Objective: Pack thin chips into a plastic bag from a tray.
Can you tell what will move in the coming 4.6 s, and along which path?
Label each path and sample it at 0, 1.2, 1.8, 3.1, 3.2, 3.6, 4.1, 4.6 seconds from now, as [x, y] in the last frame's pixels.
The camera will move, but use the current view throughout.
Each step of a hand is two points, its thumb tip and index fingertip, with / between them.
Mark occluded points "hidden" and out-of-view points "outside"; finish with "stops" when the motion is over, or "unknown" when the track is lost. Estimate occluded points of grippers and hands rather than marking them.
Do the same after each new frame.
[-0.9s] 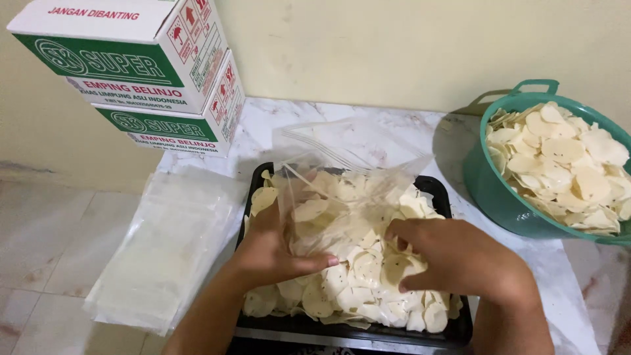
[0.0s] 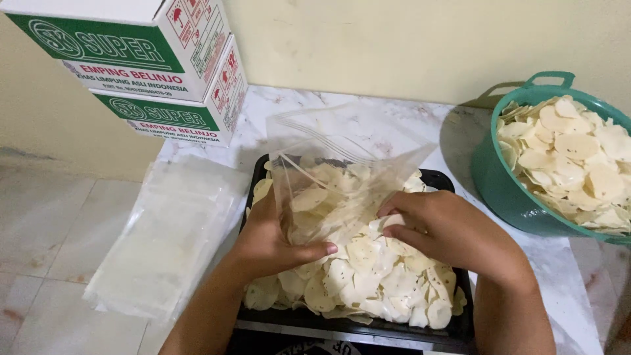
clear plastic zip bag with chips: [338, 185] [369, 203] [371, 220] [320, 206] [323, 201] [335, 199] stops
small handful of thin pale chips: [391, 223] [513, 182] [455, 206] hidden hidden hidden hidden hidden
left hand: [329, 251]/[314, 185] [334, 254]/[328, 190] [335, 260]/[337, 196] [329, 271]/[308, 159] [336, 278]/[315, 162] [322, 279]/[325, 187] [319, 265]/[326, 192] [318, 282]/[322, 192]
right hand: [392, 232]/[386, 217] [535, 202]/[579, 182] [467, 215]/[500, 211] [354, 271]/[362, 257] [339, 277]/[323, 222] [378, 230]/[362, 219] [383, 268]/[367, 212] [394, 229]/[376, 228]

